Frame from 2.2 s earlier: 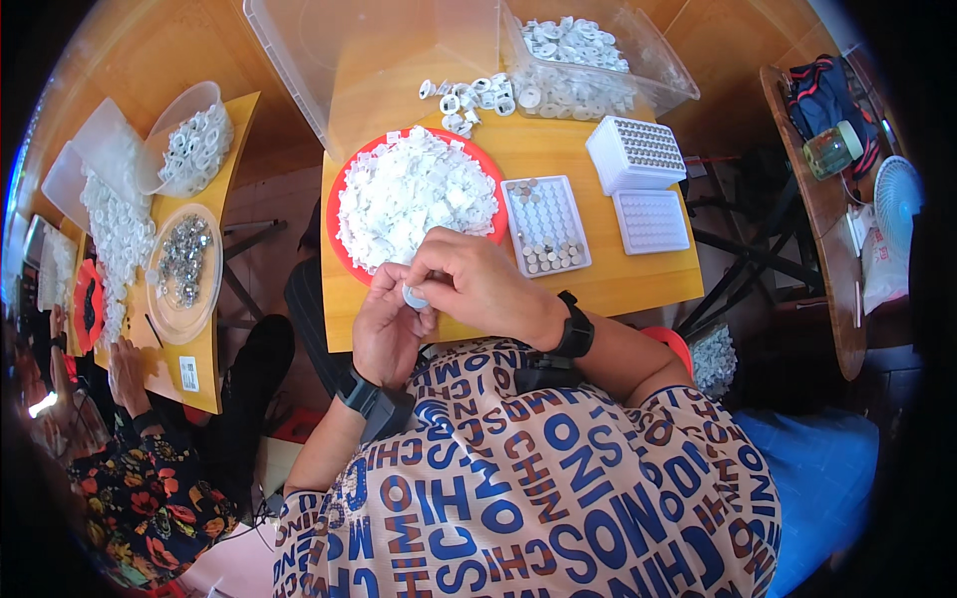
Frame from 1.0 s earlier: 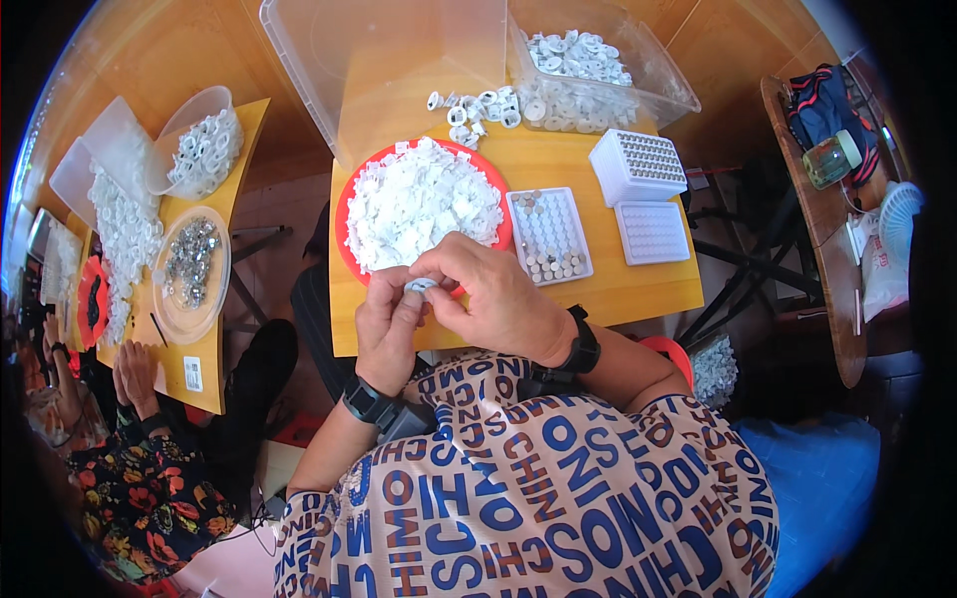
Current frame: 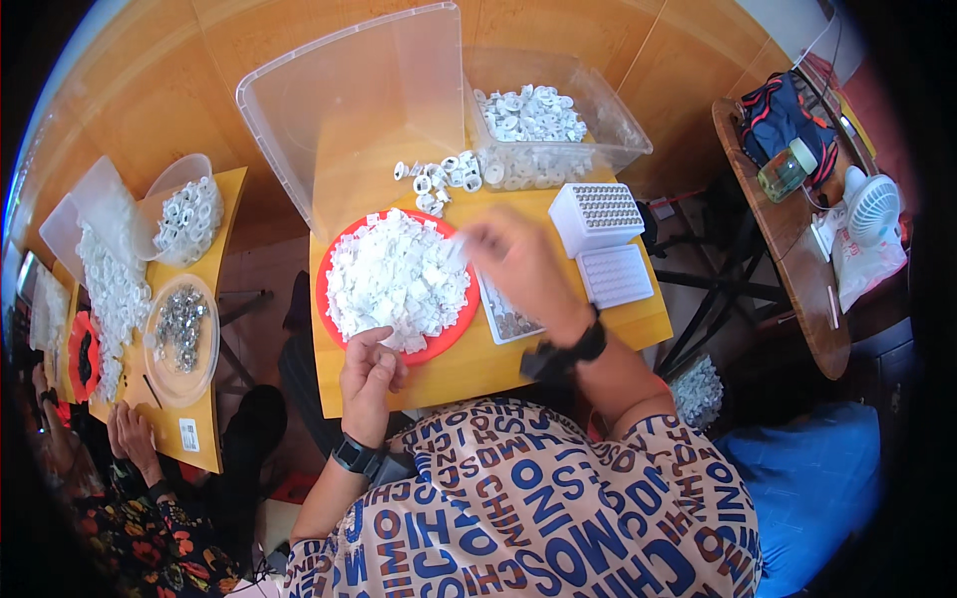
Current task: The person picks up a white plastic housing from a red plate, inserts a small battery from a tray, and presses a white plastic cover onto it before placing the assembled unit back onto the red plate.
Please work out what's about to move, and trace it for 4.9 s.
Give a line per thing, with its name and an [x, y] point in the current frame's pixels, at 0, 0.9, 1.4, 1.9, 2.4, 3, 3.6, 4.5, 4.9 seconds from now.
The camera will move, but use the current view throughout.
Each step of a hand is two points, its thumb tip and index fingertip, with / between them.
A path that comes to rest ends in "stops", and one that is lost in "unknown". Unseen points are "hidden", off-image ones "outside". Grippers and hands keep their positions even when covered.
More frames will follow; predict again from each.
white round plastic housing: hidden hidden [457, 186] [415, 312] [401, 342] [398, 348] stops
right hand: [470, 245]/[465, 232] [484, 217]/[483, 210] [458, 215]/[458, 215] [447, 319]/[436, 313] [420, 356]/[406, 333] [419, 357]/[407, 340] [506, 266]/[505, 263] [514, 267]/[508, 261] [412, 335]/[403, 334]

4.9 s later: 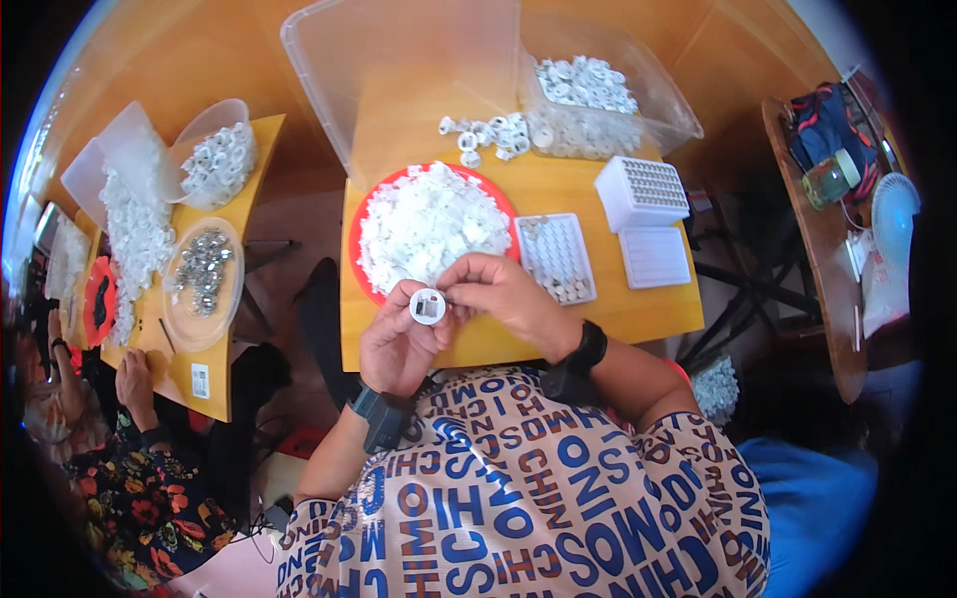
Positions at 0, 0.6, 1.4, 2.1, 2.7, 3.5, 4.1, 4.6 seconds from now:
left hand: [408, 311]/[423, 296] [397, 313]/[412, 298] [418, 303]/[426, 294] [423, 313]/[436, 310] [413, 312]/[426, 302] [411, 311]/[423, 299] [423, 309]/[427, 300] [430, 308]/[434, 304]
right hand: [450, 292]/[441, 290] [449, 308]/[440, 301] [456, 296]/[455, 291] [459, 312]/[460, 299] [548, 218]/[548, 218] [535, 244]/[537, 237] [459, 313]/[451, 306] [455, 315]/[452, 314]

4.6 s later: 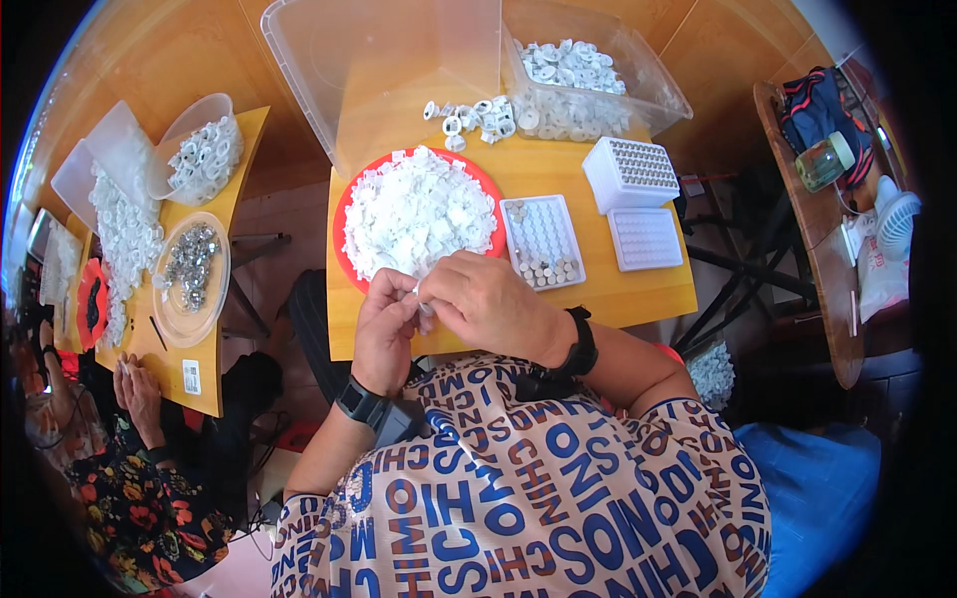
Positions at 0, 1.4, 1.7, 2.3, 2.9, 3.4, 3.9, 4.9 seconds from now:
right hand: [436, 300]/[432, 299] [429, 298]/[433, 295] [424, 298]/[433, 295] [426, 295]/[424, 280] [430, 292]/[424, 282] [426, 295]/[422, 284] [421, 295]/[416, 287] [416, 282]/[420, 283]

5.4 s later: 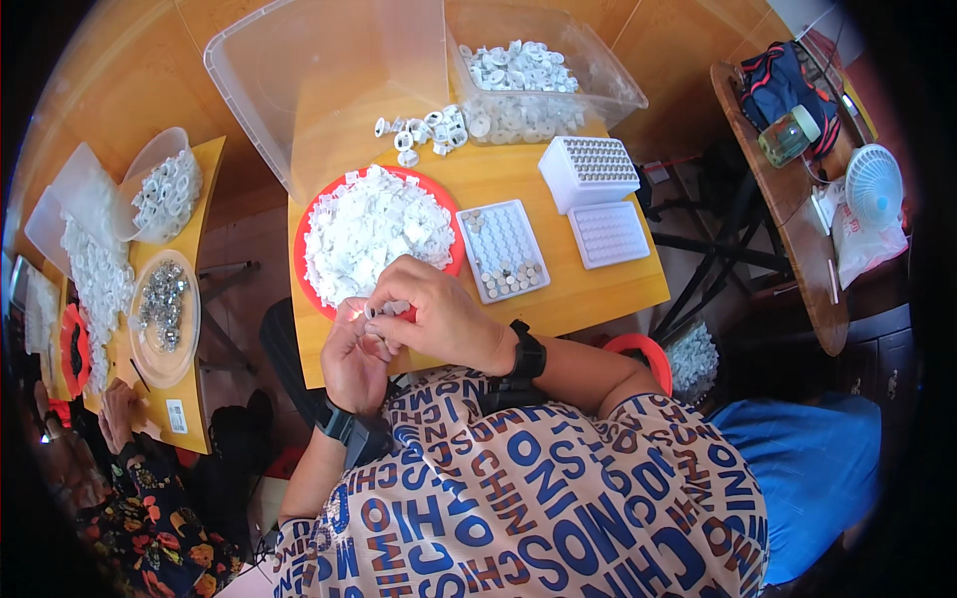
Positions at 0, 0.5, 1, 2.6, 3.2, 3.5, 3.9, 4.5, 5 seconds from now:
white round plastic housing: [375, 312] [364, 312] [340, 318] [364, 320] [362, 324] [361, 320] [367, 315] stops
small white plastic cover: hidden hidden hidden [379, 298] [370, 302] [374, 305] [369, 307] [371, 317] [371, 319]
left hand: [360, 313]/[368, 306] [347, 316]/[356, 309] [323, 322]/[329, 312] [344, 320]/[358, 310] [344, 323]/[358, 315] [340, 319]/[356, 311] [348, 315]/[360, 304] stops
right hand: [379, 321]/[378, 305] [391, 299]/[391, 287] [394, 273]/[390, 258] [383, 297]/[389, 293] [381, 314]/[377, 305] [382, 305]/[378, 294] [378, 305]/[377, 295] [379, 313]/[379, 308] [381, 314]/[381, 309]

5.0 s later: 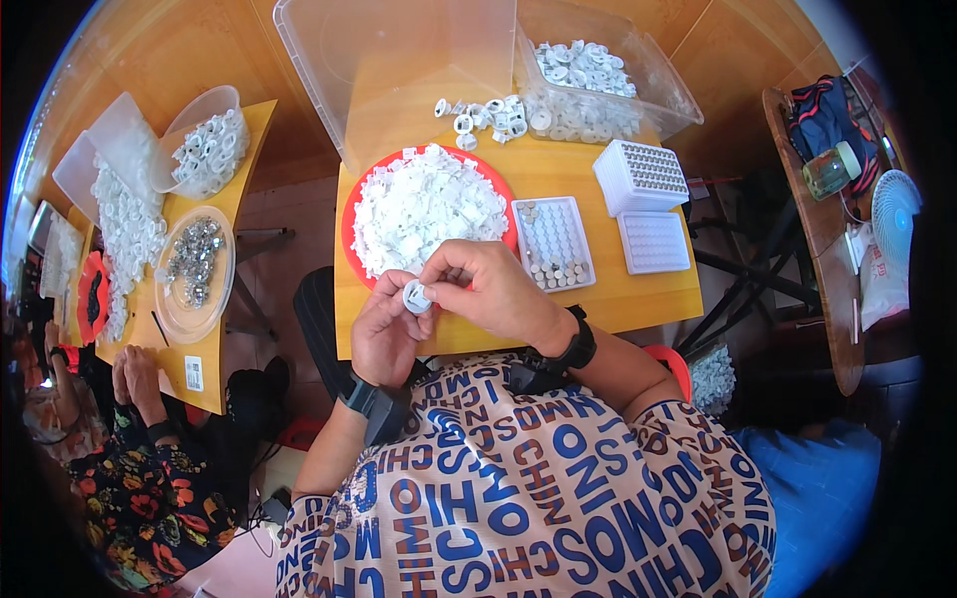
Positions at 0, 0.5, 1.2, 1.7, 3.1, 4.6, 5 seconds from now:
small pile of white housings: [484, 118] [484, 118] [484, 118] [484, 118] [484, 118] [463, 140] [499, 116]
left hand: [395, 294]/[411, 283] [398, 294]/[412, 287] [414, 288]/[426, 282] [414, 288]/[423, 283] [411, 289]/[415, 279] [343, 305]/[340, 293] [350, 296]/[351, 285]
right hand: [430, 291]/[430, 286] [430, 293]/[430, 288] [434, 287]/[433, 275] [429, 290]/[424, 273] [429, 290]/[416, 272] [437, 110]/[431, 99] [471, 146]/[465, 142]

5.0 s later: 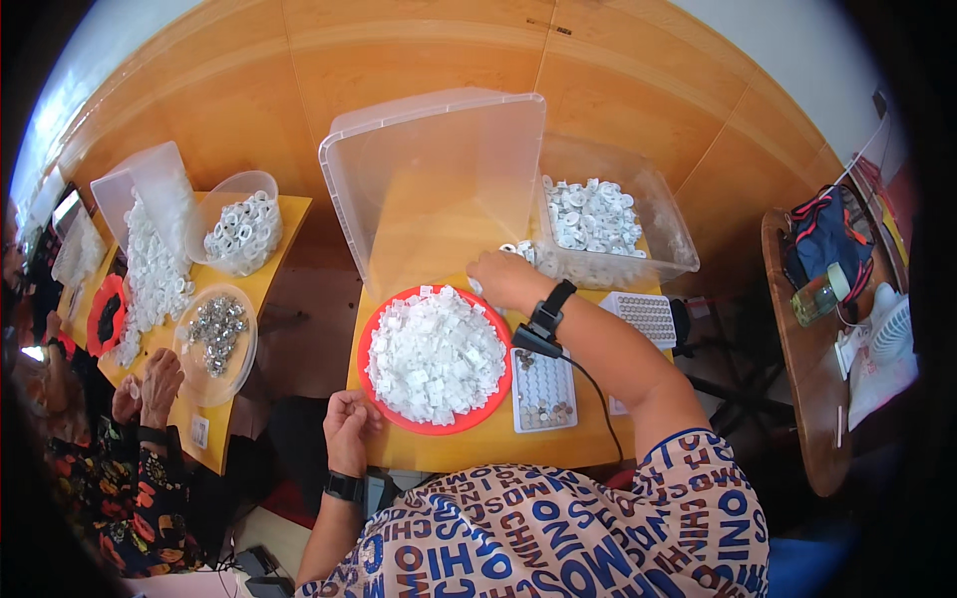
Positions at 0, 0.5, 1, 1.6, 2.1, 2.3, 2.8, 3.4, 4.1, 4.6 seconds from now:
large empty clear plastic bin: [438, 179] [438, 179] [438, 179] [438, 179] [427, 169] [418, 171] [420, 179] [435, 184] stops
small pile of white housings: [513, 256] [507, 293] [509, 304] [517, 301] stops
left hand: [359, 405]/[362, 395] [365, 409]/[370, 400] [356, 406]/[360, 397] [334, 261]/[321, 231] [353, 250]/[338, 215] [345, 258]/[335, 217] [340, 260]/[335, 232] [322, 353]/[329, 342] [330, 338]/[342, 343] [312, 351]/[319, 341]
right hand: [484, 282]/[480, 277] [505, 246]/[507, 247] [513, 277]/[507, 273] [575, 408]/[570, 401] [565, 424]/[565, 417] [564, 425]/[563, 419] [566, 424]/[564, 418] [562, 330]/[567, 320] [547, 321]/[551, 311] [549, 322]/[549, 311]

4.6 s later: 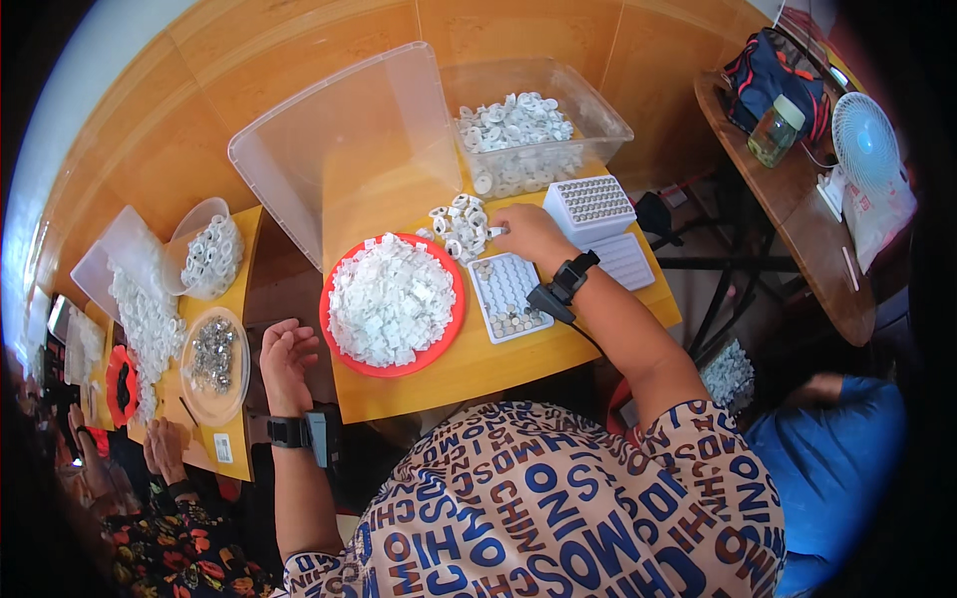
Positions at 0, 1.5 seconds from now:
white round plastic housing: [495, 232] [402, 348]
left hand: [285, 333]/[290, 324] [387, 353]/[390, 337]
right hand: [501, 239]/[498, 229] [410, 360]/[402, 335]

